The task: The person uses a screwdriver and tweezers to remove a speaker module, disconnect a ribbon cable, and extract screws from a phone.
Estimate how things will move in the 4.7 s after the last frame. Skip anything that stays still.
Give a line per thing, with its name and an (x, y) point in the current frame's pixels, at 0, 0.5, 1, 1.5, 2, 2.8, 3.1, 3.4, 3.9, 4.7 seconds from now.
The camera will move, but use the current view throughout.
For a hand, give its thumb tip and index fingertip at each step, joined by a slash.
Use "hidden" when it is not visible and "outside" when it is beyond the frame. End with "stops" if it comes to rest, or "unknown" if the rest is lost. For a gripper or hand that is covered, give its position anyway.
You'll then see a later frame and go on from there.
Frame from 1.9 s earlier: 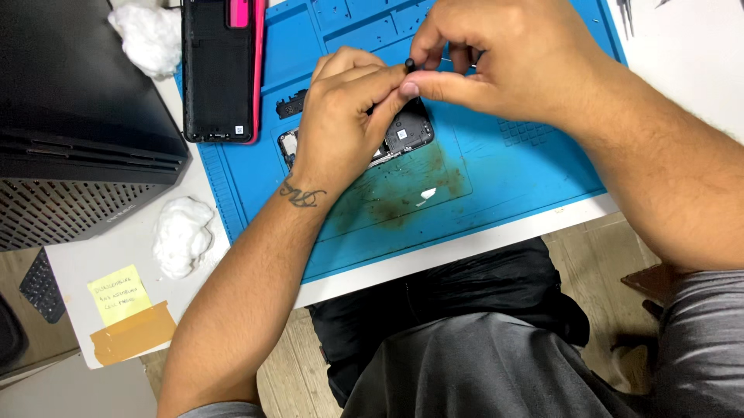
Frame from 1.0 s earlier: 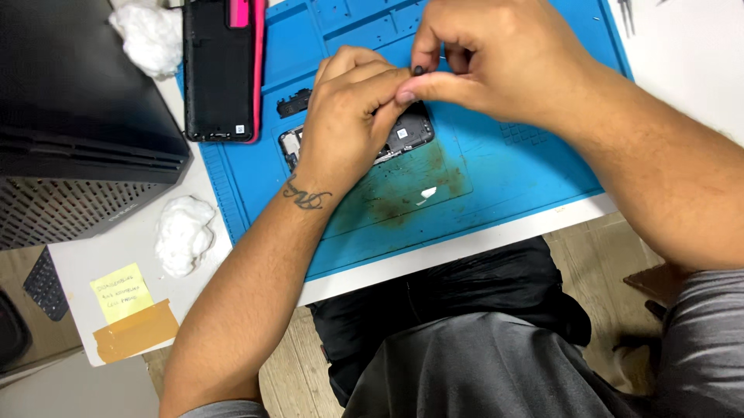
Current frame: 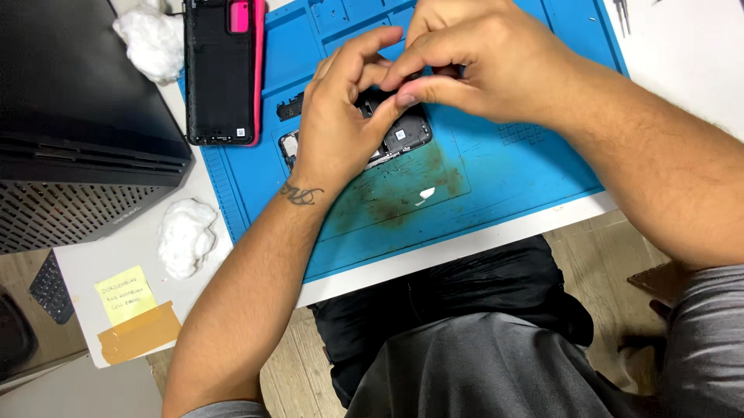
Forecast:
right hand: (398, 102)/(386, 82) (413, 85)/(395, 79) (403, 93)/(394, 71) (398, 98)/(389, 88) (398, 100)/(382, 87) (390, 103)/(397, 71) (396, 93)/(385, 83) (401, 97)/(385, 78) (409, 82)/(381, 78) (409, 96)/(392, 76)

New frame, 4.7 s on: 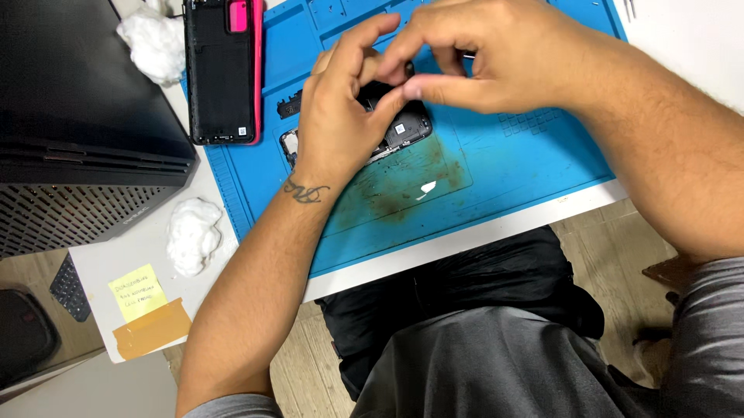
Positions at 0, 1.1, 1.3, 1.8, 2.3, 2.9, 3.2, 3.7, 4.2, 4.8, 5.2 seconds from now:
black precision screwdriver: (409, 71) (406, 71) (404, 79) (348, 62) (348, 64) (353, 67) stops
metal tweezers with black grip: (470, 56) (470, 56) (468, 54) (460, 53) (453, 66) stops
left hand: (418, 86)/(392, 22) (430, 84)/(408, 63) (435, 87)/(401, 88) (376, 55)/(363, 66) (373, 56)/(359, 68) (379, 61)/(366, 73) stops

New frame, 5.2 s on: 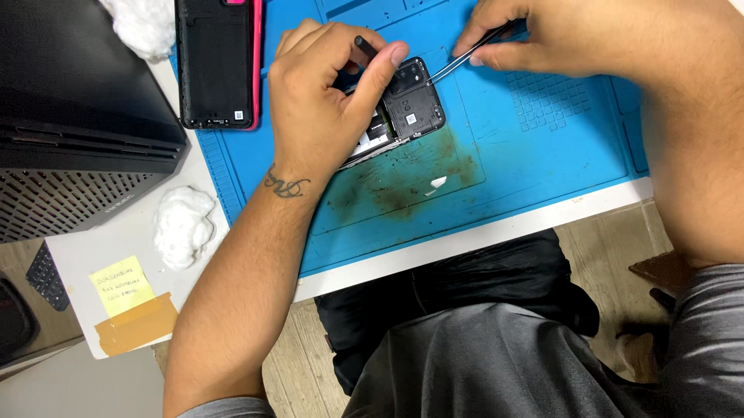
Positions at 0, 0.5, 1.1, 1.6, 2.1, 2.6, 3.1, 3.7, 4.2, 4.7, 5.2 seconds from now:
black precision screwdriver: (371, 51) (372, 52) (374, 54) (374, 54) (374, 53) (373, 54) (375, 54) (375, 56) (380, 58) (381, 61) (396, 63)
left hand: (403, 47)/(384, 59) (404, 49)/(384, 61) (406, 51)/(388, 62) (407, 53)/(389, 61) (407, 53)/(389, 62) (406, 53)/(388, 62) (408, 53)/(390, 62) (410, 55)/(392, 65) (413, 59)/(393, 65) (415, 62)/(397, 68) (425, 68)/(412, 67)
right hand: (479, 63)/(458, 53) (476, 63)/(458, 57) (475, 64)/(457, 54) (478, 66)/(459, 58) (464, 72)/(452, 61) (462, 72)/(455, 63) (461, 73)/(454, 60) (458, 71)/(463, 61) (453, 70)/(453, 60) (449, 72)/(446, 65) (449, 72)/(447, 63)

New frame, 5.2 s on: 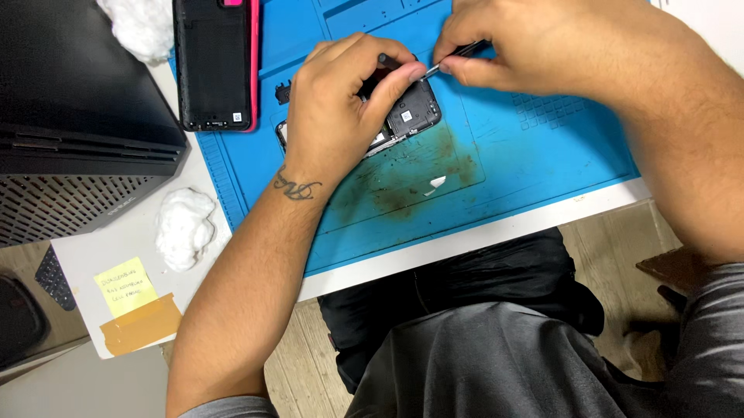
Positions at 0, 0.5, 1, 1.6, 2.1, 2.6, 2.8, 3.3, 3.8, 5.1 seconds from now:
black precision screwdriver: (392, 64) (391, 66) (395, 67) (404, 54) (401, 48) (392, 44) (381, 43) stops
left hand: (422, 68)/(408, 68) (419, 69)/(408, 68) (427, 72)/(410, 71) (444, 51)/(380, 77) (439, 45)/(382, 74) (429, 40)/(375, 74) (418, 36)/(370, 72) (416, 39)/(370, 73) stops

